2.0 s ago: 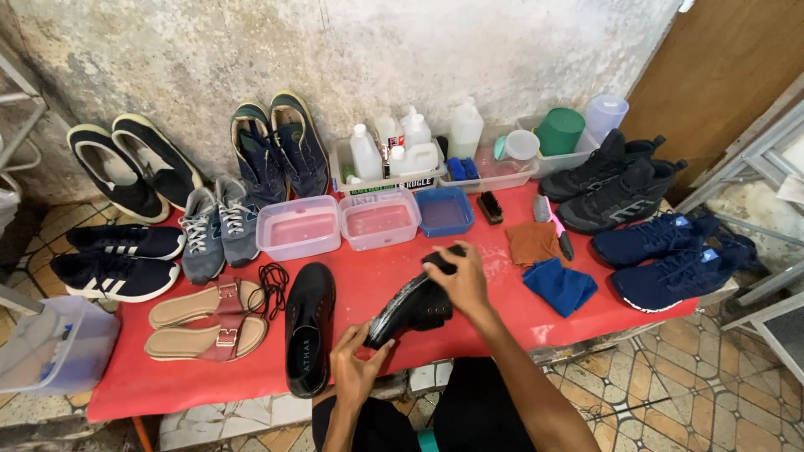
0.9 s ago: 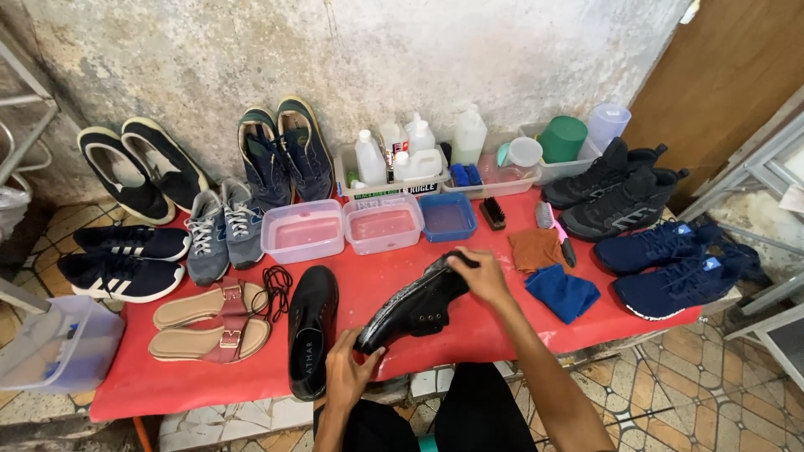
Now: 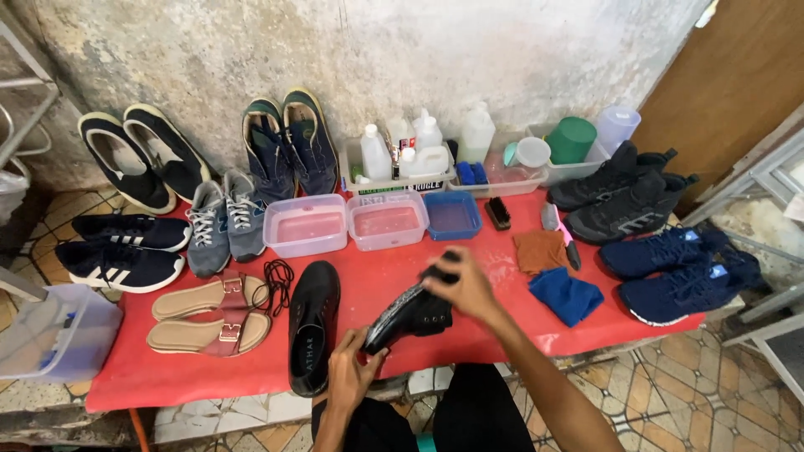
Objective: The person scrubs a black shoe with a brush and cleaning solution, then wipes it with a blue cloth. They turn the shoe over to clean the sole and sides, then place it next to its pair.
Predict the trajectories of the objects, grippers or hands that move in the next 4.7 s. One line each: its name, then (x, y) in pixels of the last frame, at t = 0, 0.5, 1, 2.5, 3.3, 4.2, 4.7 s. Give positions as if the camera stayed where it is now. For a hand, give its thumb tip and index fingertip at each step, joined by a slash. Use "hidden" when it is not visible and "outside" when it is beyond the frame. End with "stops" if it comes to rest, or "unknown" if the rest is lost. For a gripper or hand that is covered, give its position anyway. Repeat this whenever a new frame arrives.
black scrubbing brush: (441, 269) (440, 271) (448, 260) (415, 284) (406, 284) (416, 277) (438, 261)
right hand: (425, 283)/(429, 262) (424, 288)/(428, 267) (432, 269)/(441, 252) (396, 304)/(399, 282) (387, 301)/(396, 279) (399, 289)/(407, 267) (424, 272)/(432, 250)

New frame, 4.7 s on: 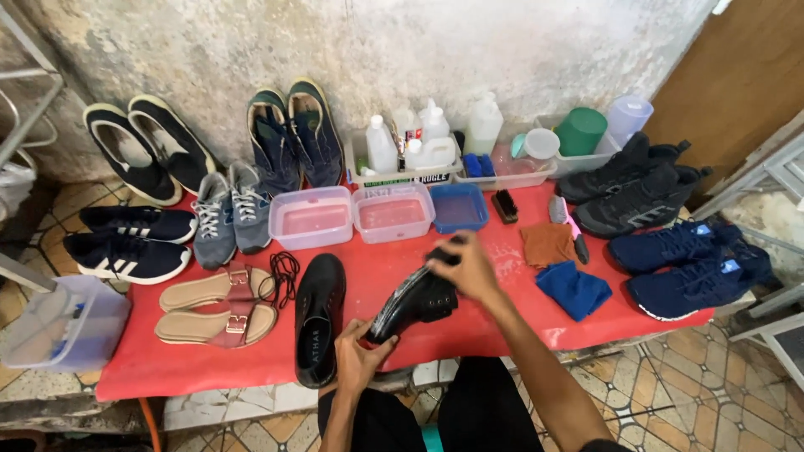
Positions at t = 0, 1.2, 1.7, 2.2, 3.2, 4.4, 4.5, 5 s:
black scrubbing brush: (445, 254) (448, 245) (443, 255) (410, 281) (405, 288) (451, 253) (447, 251) (461, 240)
right hand: (430, 264)/(438, 242) (431, 257)/(443, 237) (427, 266)/(435, 246) (397, 303)/(397, 277) (389, 306)/(396, 284) (436, 263)/(443, 242) (431, 264)/(437, 245) (449, 244)/(457, 232)

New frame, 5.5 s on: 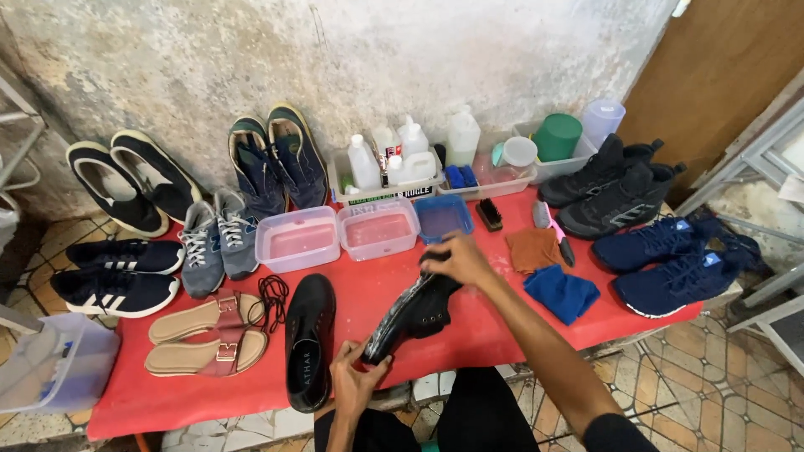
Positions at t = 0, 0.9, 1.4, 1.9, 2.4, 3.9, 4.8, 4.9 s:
black scrubbing brush: (436, 257) (434, 269) (388, 310) (377, 317) (394, 302) (392, 308) (436, 267) (432, 268)
left hand: (389, 356)/(374, 333) (391, 355)/(376, 336) (389, 354)/(374, 332) (385, 352)/(375, 332) (393, 340)/(355, 320) (392, 345)/(354, 327) (380, 362)/(355, 341) (379, 361)/(355, 339)
right hand: (422, 266)/(423, 253) (419, 280)/(425, 261) (379, 335)/(376, 311) (373, 334)/(375, 298) (385, 314)/(386, 286) (380, 324)/(379, 299) (426, 273)/(433, 253) (421, 277)/(423, 259)

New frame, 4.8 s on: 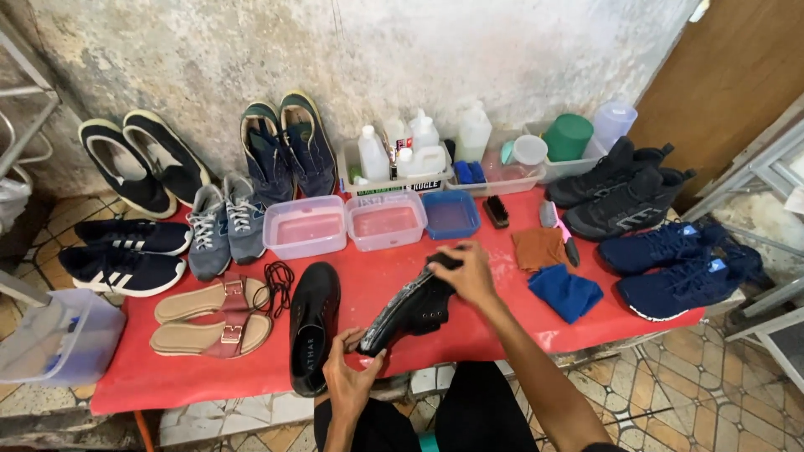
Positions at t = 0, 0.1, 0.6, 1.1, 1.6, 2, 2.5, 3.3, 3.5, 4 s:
black scrubbing brush: (445, 260) (441, 260) (445, 254) (440, 258) (482, 258) (494, 281) stops
blue cloth: (565, 293) (565, 293) (565, 293) (565, 293) (565, 293) (565, 293) (562, 286) (494, 247) (452, 248) (442, 263)
right hand: (431, 266)/(439, 247) (427, 270)/(429, 252) (431, 261)/(438, 244) (424, 267)/(430, 250) (468, 264)/(496, 233) (478, 295)/(506, 263) (539, 301)/(564, 283) (499, 237)/(499, 231) (452, 251)/(457, 242) (431, 274)/(440, 252)

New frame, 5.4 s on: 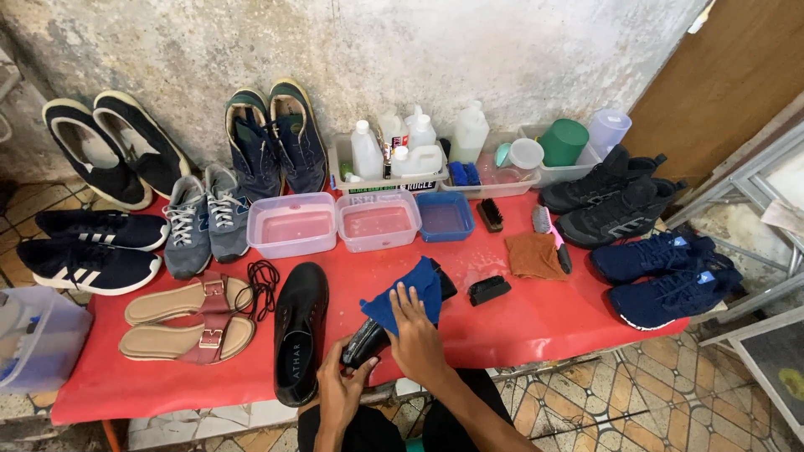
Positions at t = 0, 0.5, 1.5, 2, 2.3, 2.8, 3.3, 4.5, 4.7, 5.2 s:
black leather shoe: (381, 329) (414, 307) (392, 317) (398, 320) (380, 326) (391, 319) (409, 303) (399, 316) (395, 324) (379, 333)
blue cloth: (404, 295) (376, 328) (389, 311) (436, 273) (402, 301) (410, 290) (404, 313) (426, 295) (429, 295) (413, 297)
left hand: (375, 355)/(359, 337) (353, 370)/(355, 341) (373, 357)/(344, 326) (376, 360)/(350, 329) (371, 354)/(344, 329) (399, 324)/(361, 294) (391, 308)/(366, 271) (399, 323)/(363, 287) (387, 340)/(357, 305) (373, 352)/(345, 320)
right hand: (387, 329)/(392, 291) (363, 364)/(355, 328) (430, 326)/(392, 302) (442, 292)/(436, 264) (397, 330)/(382, 297) (411, 305)/(417, 274) (414, 322)/(383, 312) (421, 303)/(415, 272) (426, 307)/(424, 281) (402, 316)/(404, 281)

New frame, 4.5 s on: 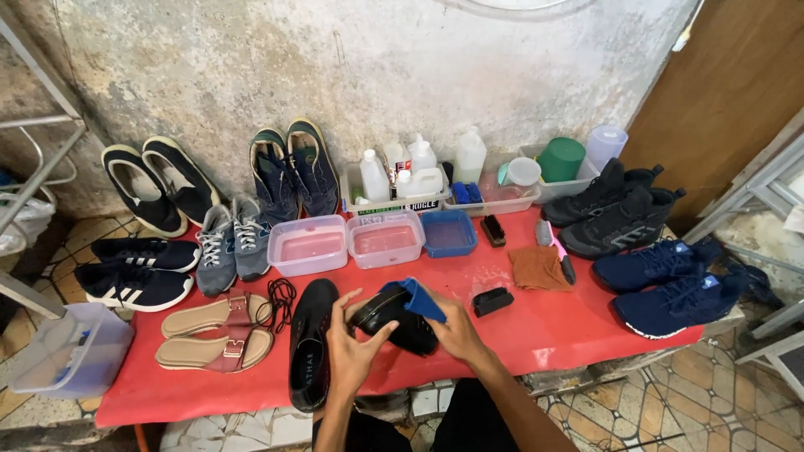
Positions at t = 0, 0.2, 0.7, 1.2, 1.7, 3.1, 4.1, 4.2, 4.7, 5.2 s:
black leather shoe: (396, 318) (393, 326) (380, 336) (387, 331) (381, 342) (396, 341) (411, 341) (409, 335) (402, 326) (402, 330)
blue cloth: (421, 299) (430, 303) (412, 304) (383, 321) (422, 299) (443, 292) (447, 312) (435, 313) (398, 325) (482, 318)
left hand: (396, 323)/(363, 291) (385, 340)/(358, 309) (374, 353)/(349, 324) (369, 358)/(340, 328) (361, 373)/(337, 345) (372, 371)/(351, 374) (409, 381)/(374, 345) (410, 378)/(373, 343) (397, 372)/(362, 342) (398, 379)/(360, 345)
right hand: (418, 308)/(413, 280) (428, 315)/(427, 292) (404, 322)/(406, 290) (401, 340)/(370, 305) (433, 311)/(434, 300) (447, 276)/(443, 277) (455, 333)/(433, 307) (437, 349)/(416, 316) (447, 330)/(416, 311) (502, 290)/(488, 292)

